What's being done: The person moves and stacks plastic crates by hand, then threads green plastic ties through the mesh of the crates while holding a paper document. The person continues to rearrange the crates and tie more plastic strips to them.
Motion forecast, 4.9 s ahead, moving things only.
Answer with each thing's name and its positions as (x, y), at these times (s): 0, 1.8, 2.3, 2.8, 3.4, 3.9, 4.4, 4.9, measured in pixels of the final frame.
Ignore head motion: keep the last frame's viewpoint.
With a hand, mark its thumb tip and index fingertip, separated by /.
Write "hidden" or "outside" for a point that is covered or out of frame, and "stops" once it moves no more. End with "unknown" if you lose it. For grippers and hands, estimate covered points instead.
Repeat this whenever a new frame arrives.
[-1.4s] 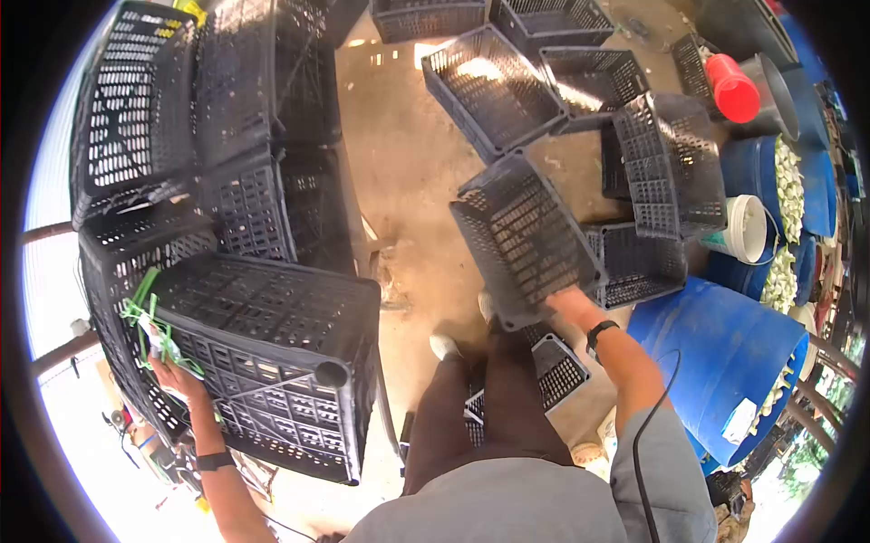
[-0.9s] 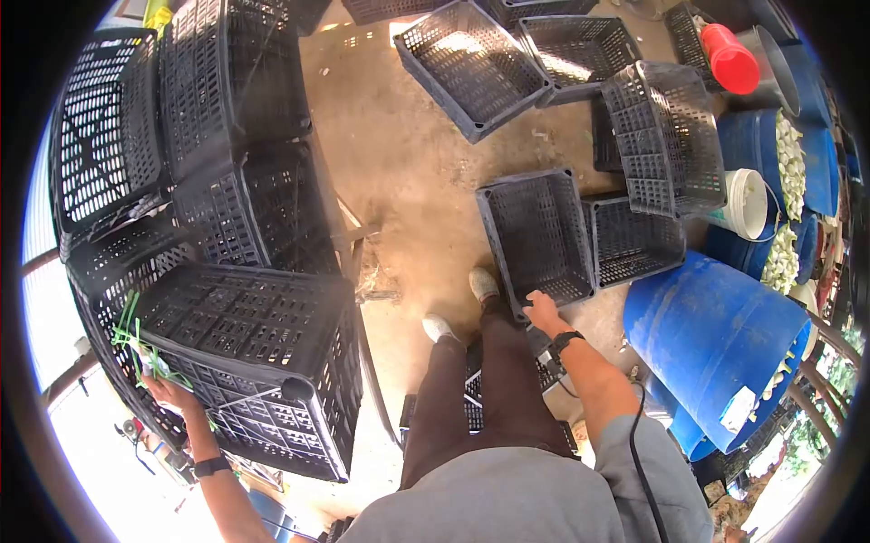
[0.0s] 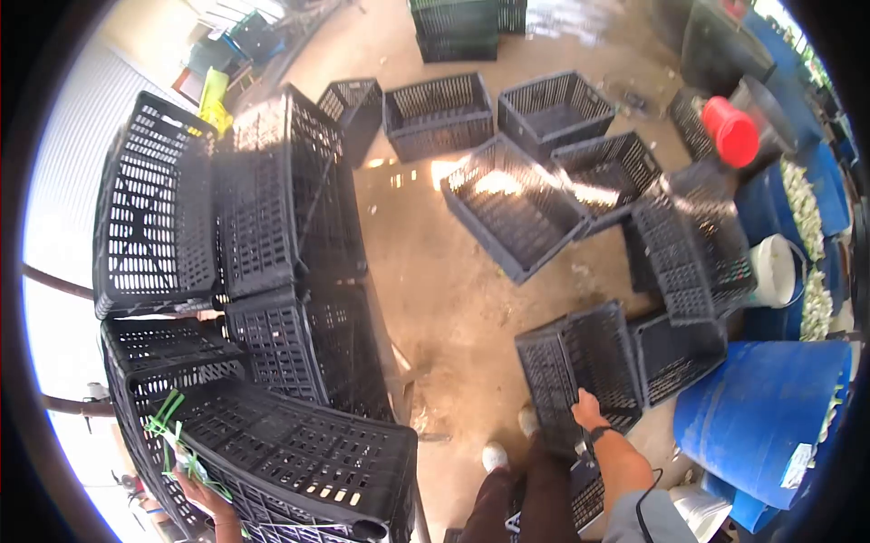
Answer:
black plastic crate: (580, 369) hidden hidden (677, 509) hidden hidden hidden hidden
black plastic crate: (292, 468) (292, 468) (292, 468) (292, 468) (294, 508) (348, 518) (116, 99) (268, 223)
red and white label sheet: (177, 455) hidden hidden (186, 431) (182, 456) (194, 528) outside outside
bunch of green plastic ties: (177, 441) hidden hidden (181, 425) (184, 457) (191, 523) outside outside

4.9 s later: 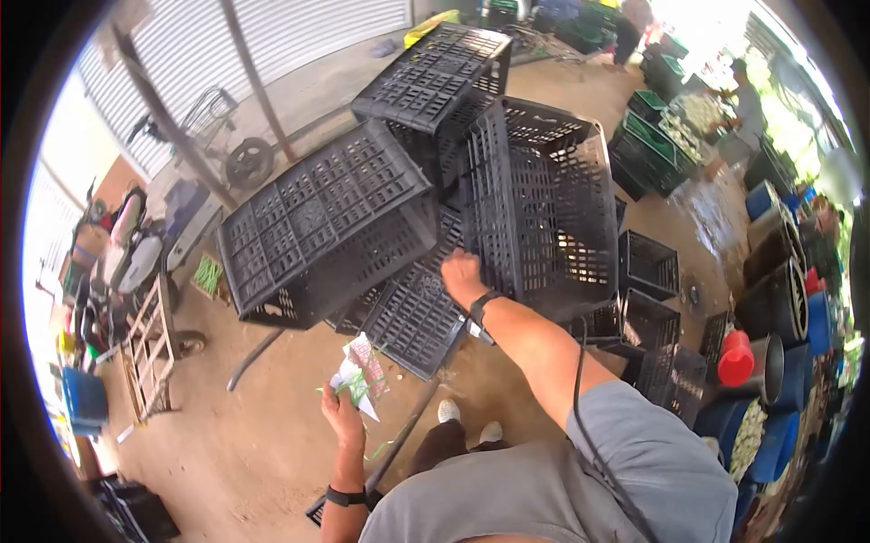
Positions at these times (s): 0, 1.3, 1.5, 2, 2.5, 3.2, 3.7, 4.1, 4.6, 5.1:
black plastic crate: (541, 206) (564, 158) (552, 153) (566, 156) (559, 148) (528, 144) stops
red and white label sheet: (359, 373) (468, 291) (454, 287) (490, 251) (488, 252) (518, 256) (592, 297) (575, 286) (502, 335) (420, 364)
bunch of green plastic ties: (353, 388) (453, 322) (436, 330) (461, 282) (466, 282) (461, 268) (543, 318) (555, 328) (482, 372) (405, 399)
left hand: (345, 390)/(346, 382) (438, 312)/(437, 292) (413, 294)/(413, 275) (446, 240)/(457, 231) (459, 245)/(464, 236) (451, 232)/(460, 230) (563, 277)/(558, 265) (562, 288)/(559, 282) (476, 332)/(472, 332) (400, 371)/(398, 368)
right hand: (453, 267)/(454, 267) (518, 122)/(522, 124) (489, 170)/(505, 146) (508, 180)/(520, 156) (493, 144)/(516, 134) (534, 207)/(518, 183) (584, 253)/(571, 216) (578, 288)/(579, 277) (572, 259)/(571, 261) (514, 214)/(516, 215)

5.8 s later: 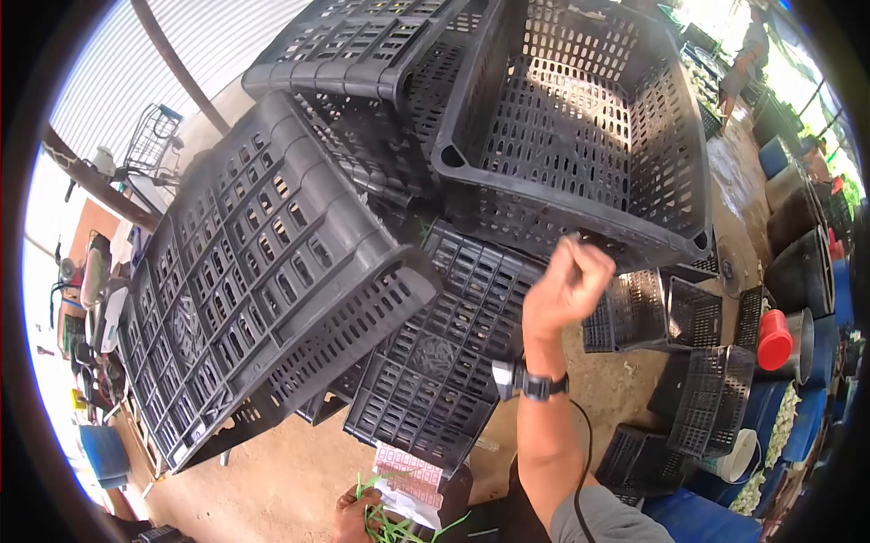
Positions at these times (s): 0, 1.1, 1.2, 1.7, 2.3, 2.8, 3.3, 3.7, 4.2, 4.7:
black plastic crate: (574, 136) (577, 139) (577, 138) (614, 124) (668, 354) (621, 400) stops
black plastic crate: (272, 285) (272, 285) (272, 285) (272, 285) (272, 285) (266, 281) (227, 453) (314, 500) (343, 466) (343, 466)
black plastic crate: (374, 81) (374, 81) (374, 81) (374, 81) (374, 81) (374, 81) (374, 81) (374, 81) (378, 52) (646, 14)
red and white label sheet: (408, 483) (420, 492) (423, 496) (538, 498) (543, 495) outside outside outside outside (504, 451)
bunch of green plastic ties: (387, 524) (386, 522) (390, 529) outside (519, 538) outside outside outside outside (495, 509)
left hand: (373, 491)/(376, 487) (381, 504)/(378, 505) (387, 507)/(384, 509) (499, 521)/(497, 511) (504, 514)/(501, 494) outside outside outside outside (469, 467)/(466, 465)
right hand: (564, 244)/(572, 244) (560, 226)/(576, 243) (556, 237)/(576, 248) (645, 248)/(655, 229) (693, 407)/(698, 391) (363, 287)/(368, 251) (122, 483)/(106, 457) (245, 504)/(229, 487) (360, 113)/(387, 90) unknown

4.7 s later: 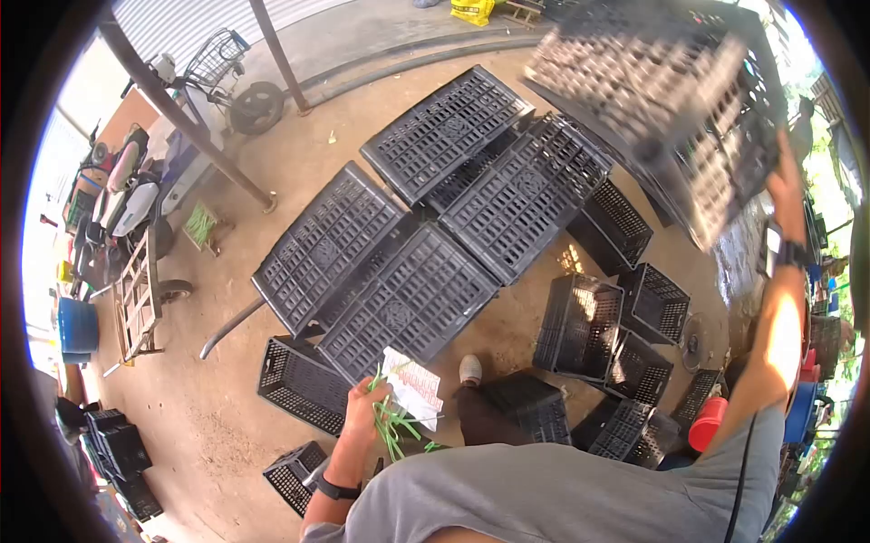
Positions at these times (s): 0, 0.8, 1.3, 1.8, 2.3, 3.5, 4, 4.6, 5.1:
black plastic crate: (659, 109) (649, 304) (641, 334) stops
black plastic crate: (526, 197) (526, 197) (529, 194) (530, 199) (578, 135) (574, 174) stops
red and white label sheet: (412, 387) (473, 346) (456, 333) (460, 308) (497, 275) (478, 295) (490, 297) (504, 299) (479, 318)
bunch of green plastic ties: (393, 424) (442, 381) (433, 377) (461, 343) (509, 311) (466, 330) (475, 329) (486, 328) (466, 350)
left hand: (387, 388)/(386, 387) (445, 347)/(443, 346) (433, 342)/(429, 342) (441, 316)/(439, 318) (485, 287)/(482, 288) (454, 304)/(450, 302) unknown
right hand: (772, 135)/(763, 122) (641, 330)/(646, 310) (486, 203)/(487, 182) (476, 174)/(492, 173) (531, 120)/(538, 116) (498, 216)/(497, 217) unknown

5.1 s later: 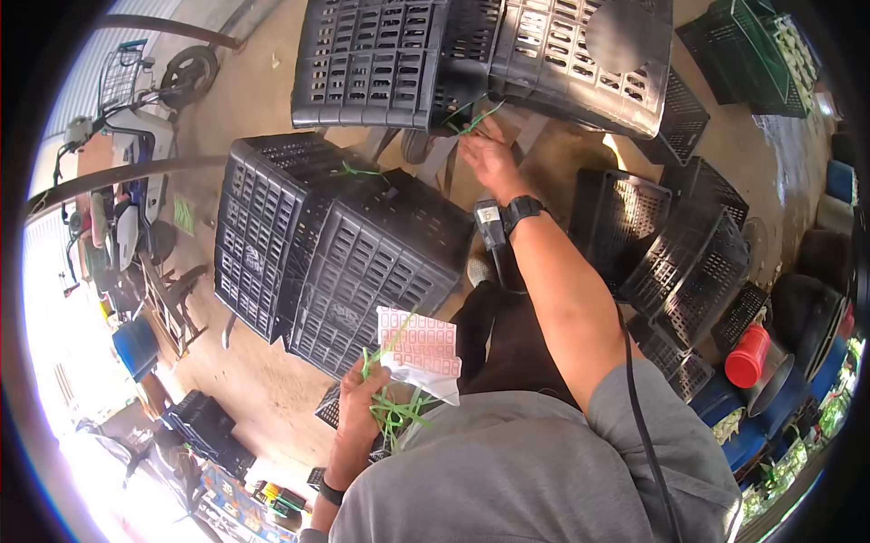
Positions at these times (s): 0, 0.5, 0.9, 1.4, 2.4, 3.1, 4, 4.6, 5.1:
red and white label sheet: (419, 352) (431, 337) (443, 329) (445, 328) (440, 322) (435, 312) (434, 308) (438, 310) (440, 303)
bunch of green plastic ties: (396, 411) (410, 398) (421, 393) (423, 390) (416, 384) (407, 382) (401, 372) (406, 370) hidden
left hand: (385, 373)/(375, 370) (395, 362)/(389, 354) (408, 354)/(404, 346) (410, 350)/(404, 345) (404, 341)/(398, 332) (397, 340)/(395, 328) (394, 330)/(390, 321) (396, 337)/(392, 329) unknown
right hand: (470, 135)/(476, 117) (474, 130)/(474, 119) (485, 132)/(481, 131) (466, 127)/(466, 126) (461, 140)/(462, 143) (467, 127)/(467, 127) (472, 134)/(474, 137) (477, 131)/(476, 137) unknown

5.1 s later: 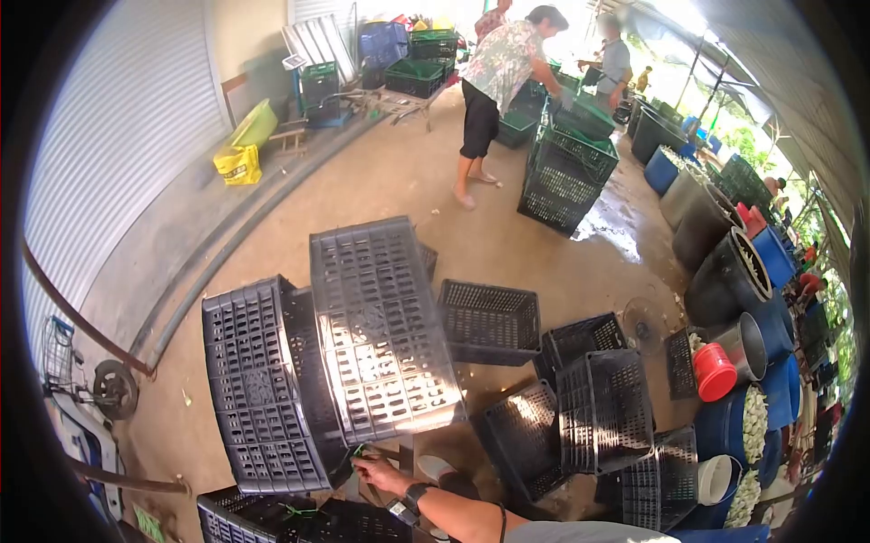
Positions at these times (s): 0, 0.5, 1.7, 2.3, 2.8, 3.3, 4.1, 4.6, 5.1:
single green plastic tie: (299, 512) (299, 512) (299, 512) (299, 512) (299, 512) (299, 512) (275, 522) (293, 495) outside

